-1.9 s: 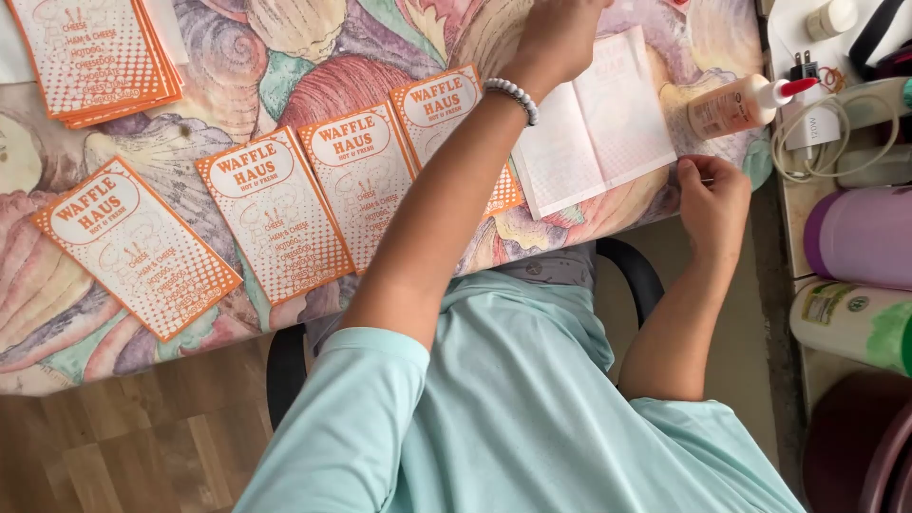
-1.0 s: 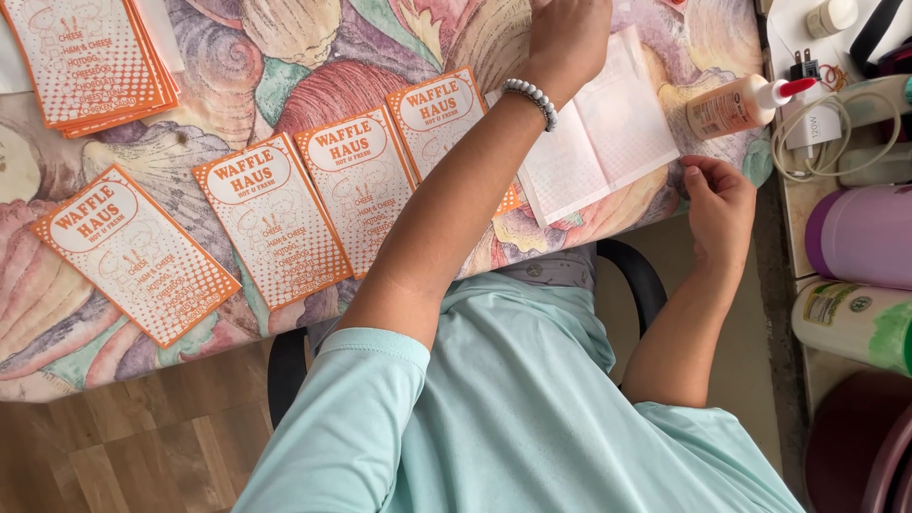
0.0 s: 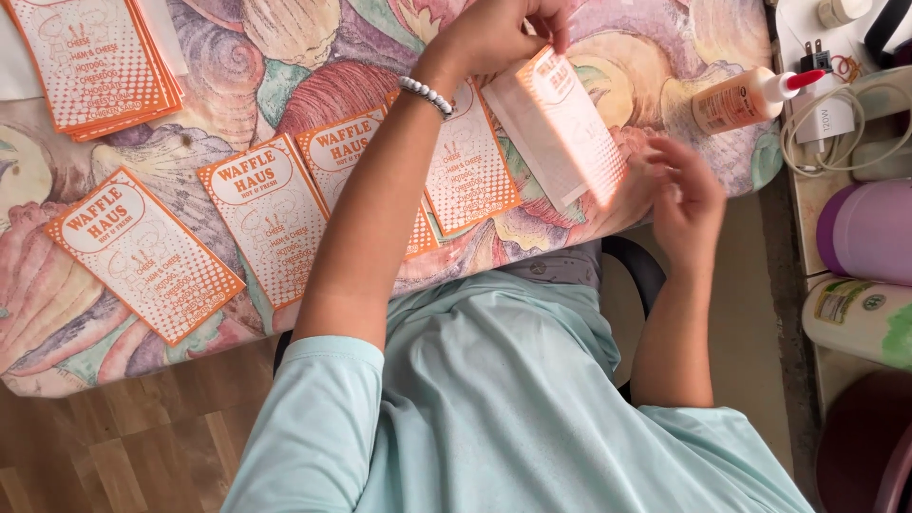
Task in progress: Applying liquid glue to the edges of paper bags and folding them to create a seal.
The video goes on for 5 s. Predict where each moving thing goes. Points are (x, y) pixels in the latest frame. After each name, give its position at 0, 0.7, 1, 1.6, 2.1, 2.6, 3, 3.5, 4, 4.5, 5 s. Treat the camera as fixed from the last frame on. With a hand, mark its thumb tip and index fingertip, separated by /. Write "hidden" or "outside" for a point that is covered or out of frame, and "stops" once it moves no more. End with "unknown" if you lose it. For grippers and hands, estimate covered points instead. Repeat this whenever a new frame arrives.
orange and white Waffle Haus paper bag: (564, 125) (548, 118) (548, 119) (551, 119) (552, 121) (551, 122) (549, 122) (549, 123) (548, 123) (593, 106) (634, 107)
orange and white Waffle Haus paper bag: (462, 161) (462, 161) (462, 161) (462, 161) (462, 161) (462, 161) (462, 161) (462, 161) (462, 161) (471, 120) (458, 122)
left hand: (535, 48)/(560, 53) (551, 186)/(551, 198) (551, 195)/(543, 206) (558, 195)/(547, 205) (554, 197)/(545, 205) (546, 223)/(550, 214) (545, 223)/(551, 214) (544, 223)/(551, 217) (548, 218)/(550, 216) (541, 207)/(519, 152) (495, 173)/(502, 138)
right hand: (668, 178)/(651, 145) (579, 199)/(577, 186) (582, 199)/(572, 198) (578, 205)/(565, 206) (571, 209)/(570, 211) (591, 206)/(567, 208) (606, 203)/(574, 199) (650, 184)/(611, 166) (613, 162)/(620, 148) (648, 148)/(662, 126) (712, 162)/(709, 165)

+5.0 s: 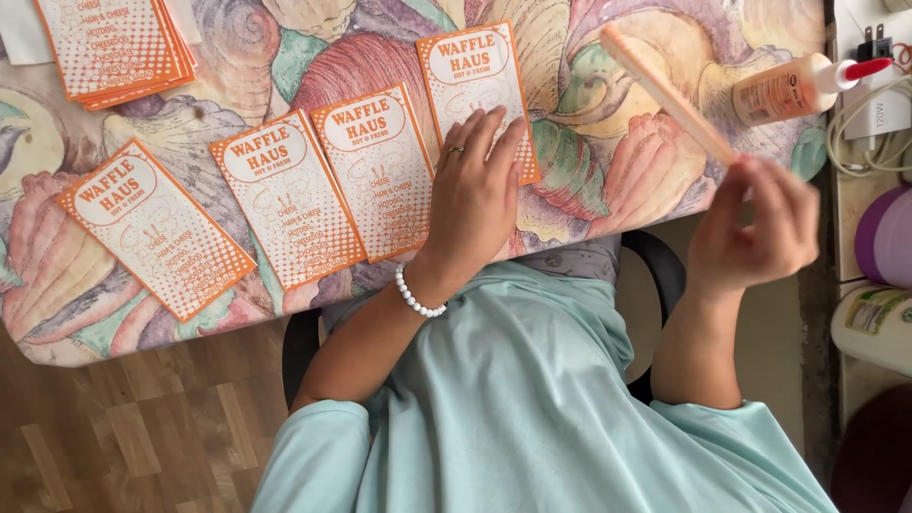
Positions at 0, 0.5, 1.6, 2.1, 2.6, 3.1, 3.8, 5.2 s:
orange and white Waffle Haus paper bag: (668, 94) (568, 133) (587, 119) (587, 116) (586, 118) (586, 117) (587, 116) (592, 139)
left hand: (514, 159)/(523, 122) (568, 192)/(580, 178) (606, 258)/(615, 186) (600, 258)/(617, 188) (597, 260)/(618, 191) (596, 267)/(619, 190) (593, 268)/(618, 191) (532, 129)/(523, 116)
right hand: (749, 157)/(746, 161) (649, 142)/(649, 130) (629, 104)/(661, 50) (639, 59)/(648, 40) (631, 60)/(642, 46) (638, 111)/(633, 81) (630, 86)/(622, 63) (666, 114)/(773, 28)

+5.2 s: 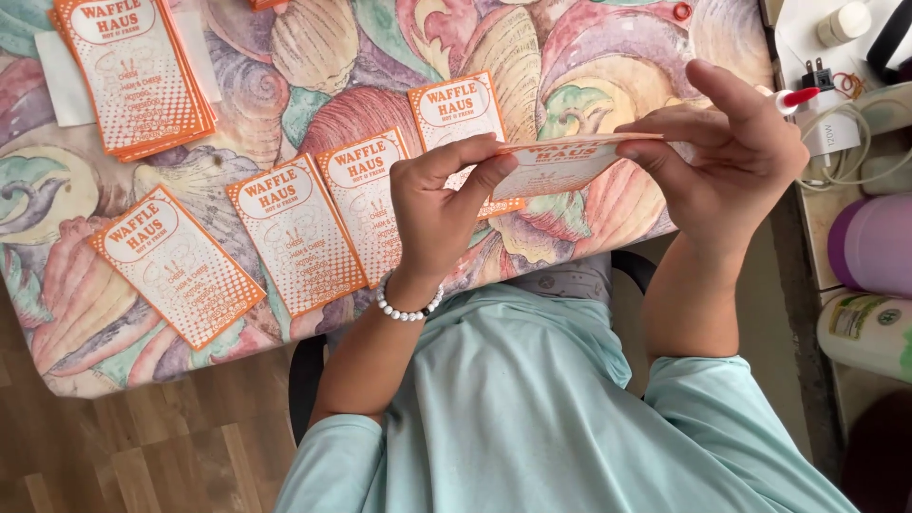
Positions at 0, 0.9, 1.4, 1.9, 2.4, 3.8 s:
orange and white Waffle Haus paper bag: (561, 164) (490, 184) (505, 213) (478, 239) (464, 280) (476, 236)
left hand: (509, 158)/(501, 148) (419, 174)/(411, 165) (502, 185)/(493, 177) (500, 234)/(483, 192) (477, 268)/(486, 261) (442, 223)/(353, 121)
right hand: (623, 140)/(698, 66) (547, 153)/(614, 53) (509, 187)/(572, 110) (526, 194)/(570, 162) (524, 247)/(583, 246) (552, 196)/(615, 106)

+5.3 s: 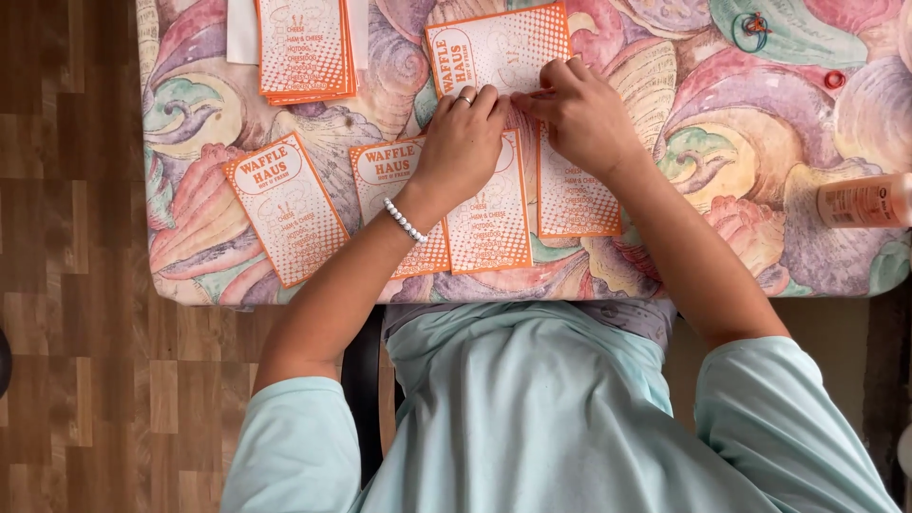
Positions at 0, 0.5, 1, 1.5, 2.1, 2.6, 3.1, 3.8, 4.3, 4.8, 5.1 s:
orange and white Waffle Haus paper bag: (579, 174) (579, 174) (579, 174) (579, 174) (584, 175) (616, 196) (649, 209) (661, 187) (638, 186) stops
left hand: (495, 126)/(501, 109) (498, 122)/(514, 86) (505, 131)/(510, 97) (507, 126)/(506, 91) (441, 114)/(444, 73) (583, 190)/(587, 159) (593, 183)/(576, 156) (574, 189)/(557, 136) (611, 235)/(615, 225) (653, 307)/(660, 235) (652, 309)/(651, 238)
right hand: (544, 105)/(512, 96) (604, 90)/(569, 85) (609, 98)/(565, 90) (589, 106)/(556, 96) (588, 151)/(612, 110) (653, 166)/(675, 137) (661, 198)/(713, 142) (726, 144)/(762, 112) (870, 228)/(865, 265) (837, 206)/(872, 211) (832, 203)/(853, 200)

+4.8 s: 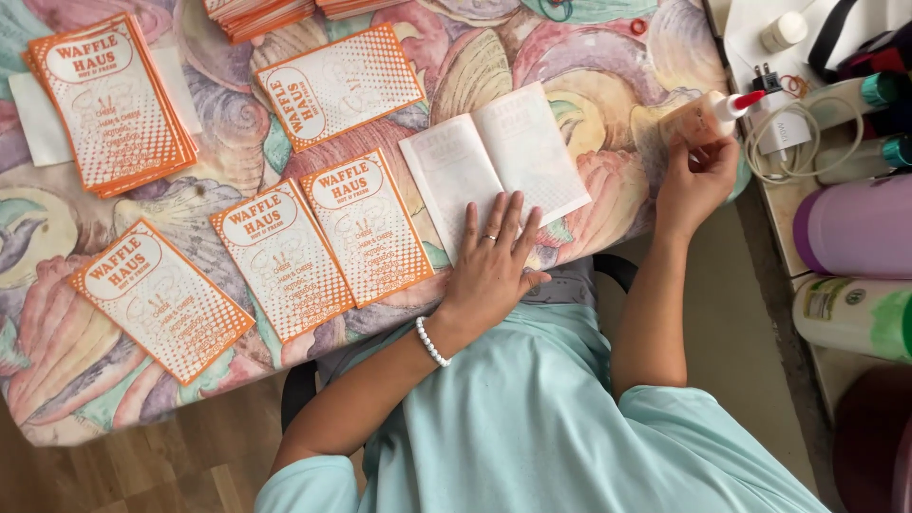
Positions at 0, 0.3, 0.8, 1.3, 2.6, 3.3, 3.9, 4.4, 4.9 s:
orange and white Waffle Haus paper bag: (493, 168) (495, 169) (485, 175) (511, 183) (500, 196) (514, 191) (502, 186) stops
glue bottle with red nozzle: (700, 123) (679, 122) (530, 149) (564, 136) (512, 150) (487, 180) (487, 199) (505, 210) (555, 191)
left hand: (555, 277)/(538, 210) (557, 278)/(534, 214) (542, 280)/(529, 221) (545, 289)/(535, 233) (541, 295)/(550, 236) (542, 309)/(544, 260) (486, 310)/(473, 279) (467, 291)/(476, 275) (467, 262)/(482, 248)
right hand: (676, 137)/(701, 133) (665, 138)/(681, 130) (539, 147)/(534, 135) (557, 150)/(590, 108) (508, 159)/(525, 116) (484, 196)/(495, 154) (484, 213)/(490, 172) (505, 224)/(513, 186) (556, 178)/(562, 161)

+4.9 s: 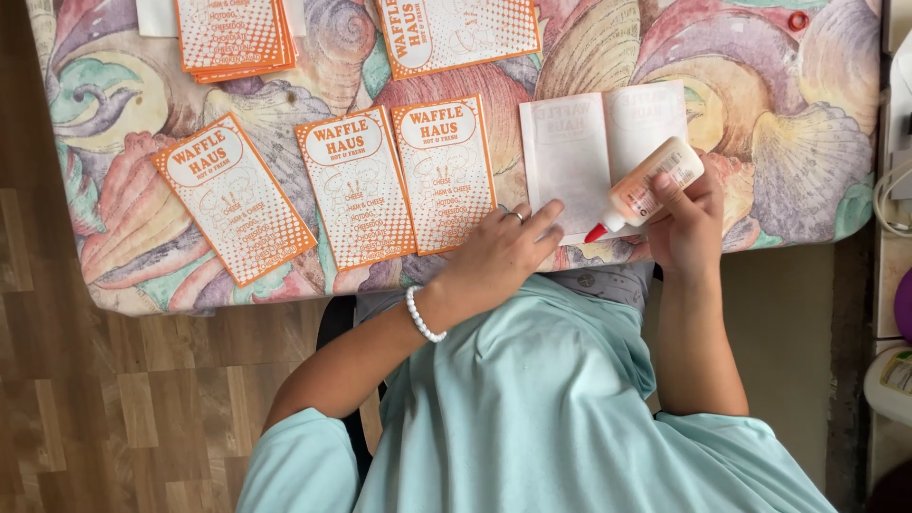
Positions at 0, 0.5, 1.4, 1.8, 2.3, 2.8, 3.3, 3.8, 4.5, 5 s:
glue bottle with red nozzle: (651, 185) (649, 184) (618, 226) (605, 227) (604, 226) (619, 231) (648, 230) (679, 231) (722, 230) (758, 230)
left hand: (542, 236)/(562, 226) (534, 251)/(543, 235) (533, 239)/(527, 244) (534, 243)/(532, 241) (534, 244)/(531, 240) (533, 242)/(529, 240) (530, 239)/(530, 242) (528, 245)/(528, 241) stops
right hand: (657, 171)/(668, 154) (657, 176)/(667, 159) (616, 229)/(649, 205) (604, 229)/(633, 206) (603, 229)/(633, 207) (615, 232)/(649, 212) (645, 232)/(680, 216) (677, 233)/(715, 224) (725, 231)/(763, 228) (762, 232)/(800, 235)

